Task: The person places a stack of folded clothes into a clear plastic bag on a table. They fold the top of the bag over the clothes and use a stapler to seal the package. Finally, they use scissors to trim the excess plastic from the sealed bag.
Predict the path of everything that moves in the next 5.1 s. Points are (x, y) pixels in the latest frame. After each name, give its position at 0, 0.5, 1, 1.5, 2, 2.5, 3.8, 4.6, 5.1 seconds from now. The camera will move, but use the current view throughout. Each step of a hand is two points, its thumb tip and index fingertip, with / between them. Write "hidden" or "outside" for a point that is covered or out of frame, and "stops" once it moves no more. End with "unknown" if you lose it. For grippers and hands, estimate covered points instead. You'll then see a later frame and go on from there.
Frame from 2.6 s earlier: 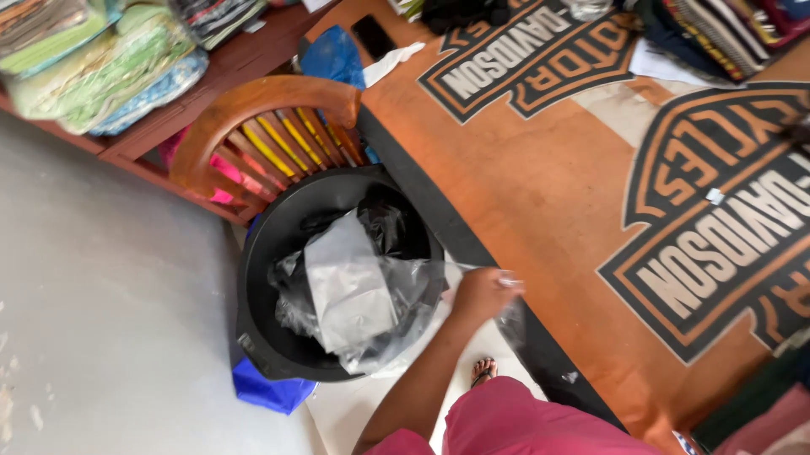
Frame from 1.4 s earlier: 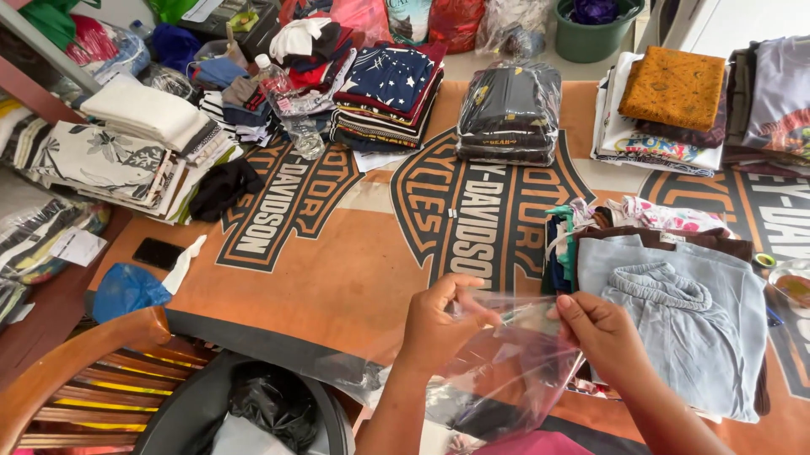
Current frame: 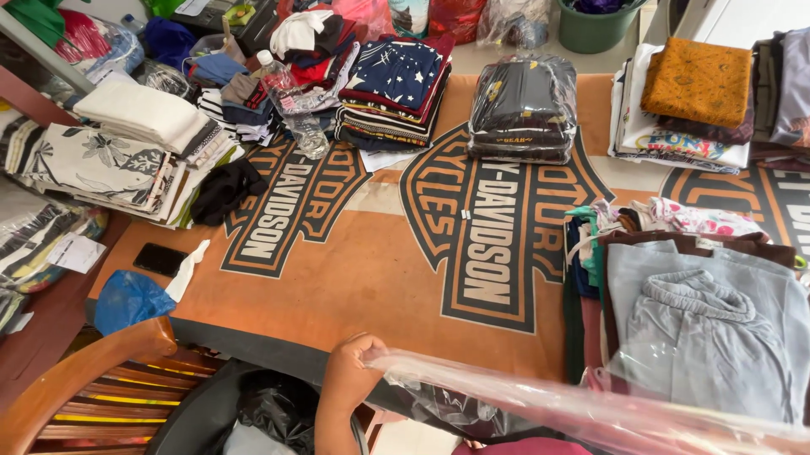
clear plastic bag: (570, 411) (566, 442) outside outside outside outside outside outside outside
left hand: (386, 364)/(384, 359) (481, 392)/(488, 373) (544, 444)/(526, 422) (611, 448)/outside (624, 452)/outside (642, 444)/outside outside outside outside/(519, 411)

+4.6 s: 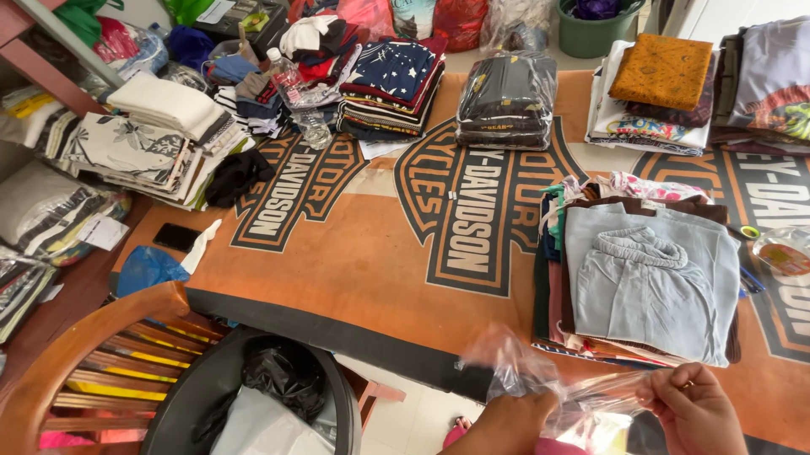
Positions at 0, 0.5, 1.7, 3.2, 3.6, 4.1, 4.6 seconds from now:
clear plastic bag: (563, 392) (553, 387) (576, 439) outside (606, 424) (613, 414) (618, 403)
left hand: (546, 434)/(545, 417) (531, 433)/(471, 343) outside/(508, 430) (536, 391)/(517, 401) (527, 352)/(515, 351) (528, 314)/(520, 316) (524, 278)/(523, 281)
right hand: (660, 381)/(677, 387) (665, 392)/(672, 379) (674, 447)/(641, 408) (684, 439)/outside (665, 391)/(688, 406) (673, 358)/(690, 357) (704, 324)/(705, 323)

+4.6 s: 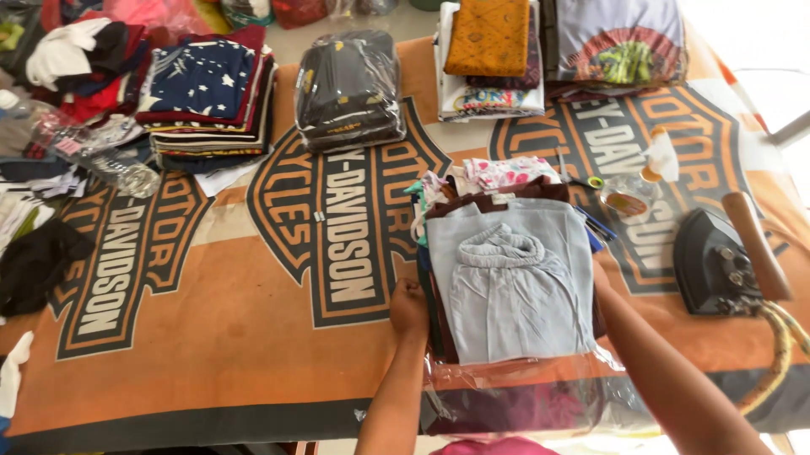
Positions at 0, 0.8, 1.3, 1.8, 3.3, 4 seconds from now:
clear plastic bag: (525, 385) (537, 399) (544, 409) (553, 410) (530, 360) (525, 335)
left hand: (415, 286)/(415, 289) (457, 375)/(442, 375) (490, 395)/(476, 388) (503, 373)/(501, 381) (465, 273)/(455, 279) (428, 331)/(430, 311)
right hand: (578, 283)/(578, 282) (605, 341)/(601, 340) (607, 341)/(608, 342) (599, 333)/(583, 336) (576, 250)/(580, 247) (588, 287)/(571, 282)

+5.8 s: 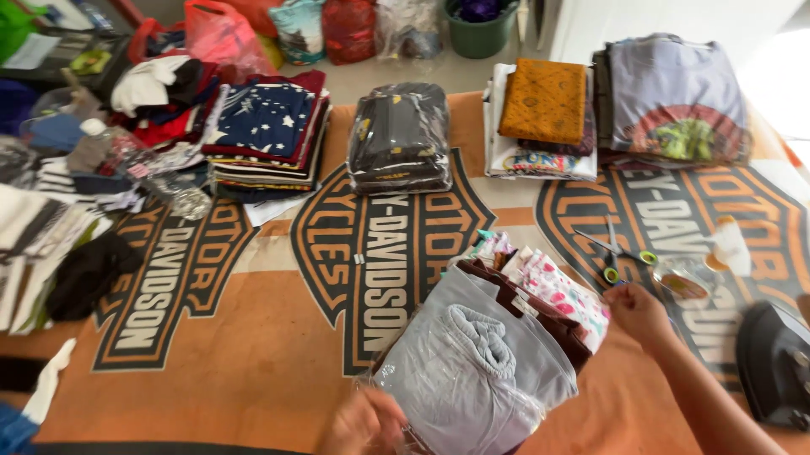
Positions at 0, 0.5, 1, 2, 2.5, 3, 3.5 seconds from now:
clear plastic bag: (437, 411) (411, 400) (387, 365) (491, 282) (491, 292) (489, 309) (490, 312)
stack of folded clothes with light blue garment on top: (487, 354) (488, 343) (477, 340) (493, 360) stops
right hand: (607, 298)/(607, 300) (466, 233)/(463, 232) (535, 278)/(525, 274) (573, 331)/(565, 321) (565, 371)/(560, 375) (574, 420)/(572, 423) (566, 353)/(568, 357)

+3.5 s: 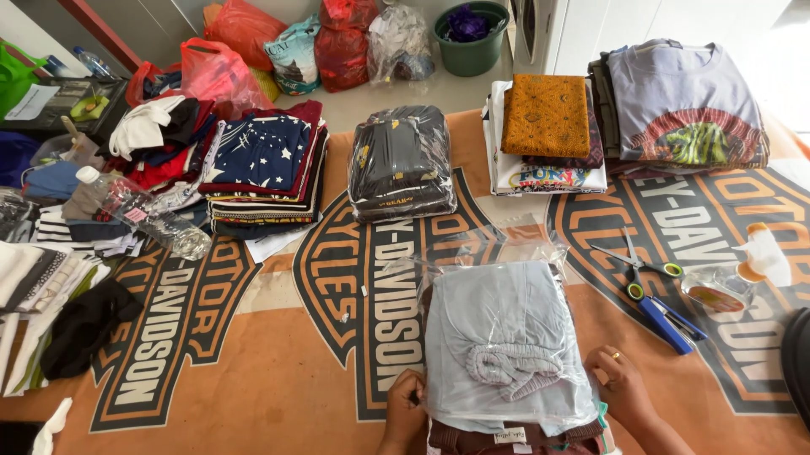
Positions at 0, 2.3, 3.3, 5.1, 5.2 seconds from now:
clear plastic bag: (504, 329) (511, 385) (508, 388) (514, 393) (513, 374)
stack of folded clothes with light blue garment on top: (506, 364) (506, 364) (511, 395) (514, 391) (512, 370)
left hand: (420, 394)/(416, 399) (389, 439)/(405, 420) (443, 452)/(411, 410) unknown
right hand: (587, 366)/(591, 371) (655, 426)/(636, 424) (581, 366)/(562, 366) (616, 441)/(600, 435) (603, 411)/(588, 405)

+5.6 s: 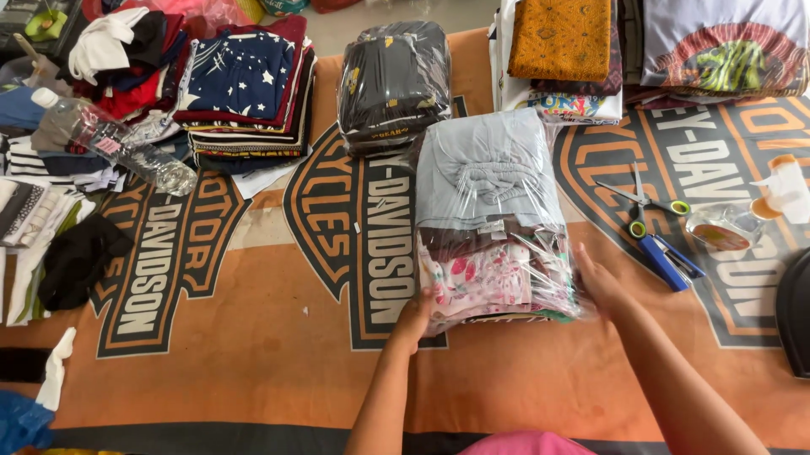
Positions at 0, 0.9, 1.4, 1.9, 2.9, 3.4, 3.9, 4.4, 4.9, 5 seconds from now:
clear plastic bag: (494, 227) (491, 232) (502, 254) (509, 266) (507, 270) (511, 275) (503, 273) (512, 262) (525, 302) (524, 301)
stack of folded clothes with light blue garment on top: (491, 219) (496, 231) (496, 231) (496, 231) (496, 231) (496, 231) (496, 231) (507, 247) (524, 290) (524, 289)
left hand: (432, 281)/(444, 296) (429, 333)/(422, 338) (398, 380)/(404, 373) (405, 405)/(398, 402) (477, 369)/(519, 356) (502, 387)/(508, 382) (487, 345)/(492, 337) (496, 377)/(494, 377) (503, 428)/(517, 415) (506, 428)/(518, 417)
right hand: (577, 245)/(567, 271) (589, 331)/(597, 324) (651, 371)/(645, 364) (664, 403)/(675, 414) (688, 423)/(702, 415) (676, 398)/(685, 382) (548, 369)/(511, 349) (547, 358)/(539, 364) (549, 407)/(539, 412) (551, 408)/(540, 412)

